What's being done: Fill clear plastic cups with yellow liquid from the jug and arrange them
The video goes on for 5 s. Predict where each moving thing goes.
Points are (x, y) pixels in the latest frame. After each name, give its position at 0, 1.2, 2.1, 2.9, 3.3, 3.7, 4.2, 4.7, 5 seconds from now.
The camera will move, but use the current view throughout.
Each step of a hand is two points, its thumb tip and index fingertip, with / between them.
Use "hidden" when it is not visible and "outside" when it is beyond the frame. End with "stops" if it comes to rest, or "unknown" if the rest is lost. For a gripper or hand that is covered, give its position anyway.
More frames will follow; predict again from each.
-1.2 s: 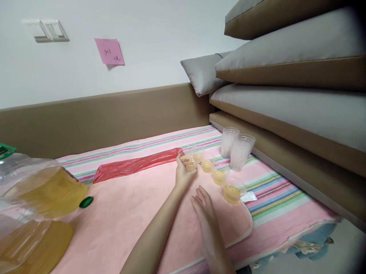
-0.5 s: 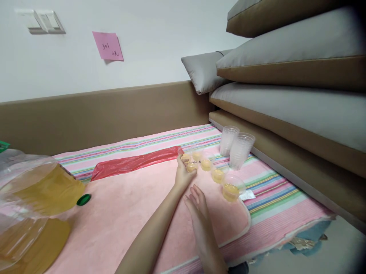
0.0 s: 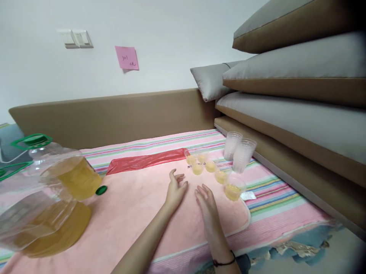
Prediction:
clear plastic cup: hidden hidden (244, 142) (244, 138) (243, 138) (243, 139) (246, 134) (182, 167) (152, 210)
left hand: (187, 182)/(177, 170) (156, 231)/(164, 211) (162, 228)/(167, 206) (158, 227)/(164, 205) (158, 228)/(165, 206) (157, 229)/(165, 206) (159, 229)/(165, 206) (156, 222)/(152, 197) (154, 220)/(141, 194)

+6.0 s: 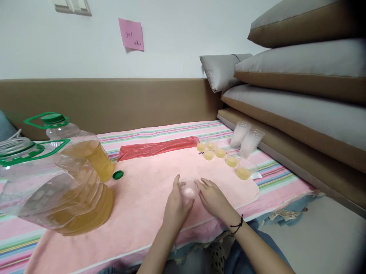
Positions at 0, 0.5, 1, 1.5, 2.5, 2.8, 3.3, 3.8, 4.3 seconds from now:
clear plastic cup of yellow liquid: (201, 145) (201, 145) (201, 145) (200, 143) (168, 169) (165, 183) (170, 189) (176, 190) (178, 188)
left hand: (190, 199)/(179, 176) (190, 192)/(173, 168) (194, 148)/(188, 141) (202, 147)/(199, 132) (176, 170)/(159, 155) (176, 188)/(163, 174) (175, 197)/(174, 176) (177, 197)/(178, 176) (179, 196)/(180, 176)
right hand: (202, 190)/(195, 180) (200, 190)/(195, 181) (200, 180)/(194, 176) (199, 179)/(194, 173) (201, 186)/(195, 177) (198, 201)/(193, 181) (192, 201)/(188, 183) stops

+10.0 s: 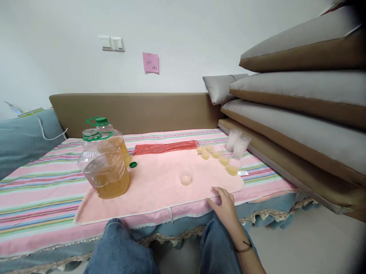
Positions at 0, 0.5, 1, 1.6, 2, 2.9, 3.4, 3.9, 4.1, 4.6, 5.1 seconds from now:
uncapped plastic jug with green handle: (104, 167) (104, 167) (104, 167) (101, 176) (100, 173) (183, 185) (214, 212) (221, 217) (222, 216) (218, 211) (216, 211)
right hand: (209, 198)/(211, 189) (226, 251)/(237, 228) (223, 253)/(227, 229) (111, 185)/(122, 162) (98, 181)/(112, 161) (187, 182)/(192, 163) (220, 213)/(219, 183) (233, 216)/(229, 193) (231, 212)/(229, 190) (223, 205)/(223, 187) (223, 203)/(221, 187)

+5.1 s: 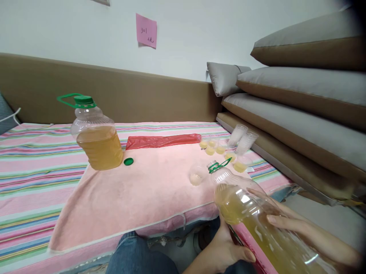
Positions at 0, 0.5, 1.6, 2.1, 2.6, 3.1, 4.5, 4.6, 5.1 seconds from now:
uncapped plastic jug with green handle: (259, 222) (258, 222) (260, 224) (261, 224) (262, 224) (262, 224) (244, 212) (238, 205) (159, 167)
left hand: (260, 265)/(243, 202) (256, 259)/(244, 205) (257, 258)/(242, 206) (253, 251)/(243, 208) (254, 252)/(241, 206) (254, 253)/(241, 206) (230, 264)/(206, 182) (218, 257)/(193, 177) (104, 190)/(98, 178)
right hand: (266, 211)/(250, 189) (259, 208)/(243, 186) (254, 205)/(241, 188) (253, 204)/(241, 191) (253, 203)/(241, 191) (254, 204)/(241, 193) (254, 210)/(242, 170) (248, 210)/(238, 168) (151, 189)/(175, 144)

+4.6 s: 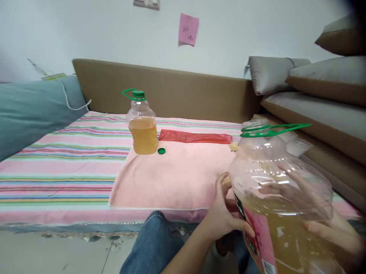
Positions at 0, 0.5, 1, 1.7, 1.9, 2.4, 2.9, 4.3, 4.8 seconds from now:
clear plastic cup: (225, 175) (225, 175) (225, 175) (225, 175) (225, 175) (225, 175) (227, 174) (252, 159) (253, 160)
uncapped plastic jug with green handle: (283, 209) (197, 155) (145, 153) (139, 146) stops
left hand: (259, 248)/(229, 172) (155, 164)/(149, 155) (120, 175)/(119, 169) (131, 171)/(107, 175) (157, 171)/(129, 170) (220, 179)/(216, 168) (227, 182)/(218, 170) (234, 193)/(237, 189) (233, 193)/(237, 188)
right hand: (297, 217)/(284, 172) (193, 172)/(215, 136) (142, 164)/(163, 137) (155, 158)/(172, 129) (206, 144)/(218, 125) (242, 168)/(241, 165) (232, 179)/(232, 168) (253, 158)/(260, 157) (252, 156)/(260, 157)

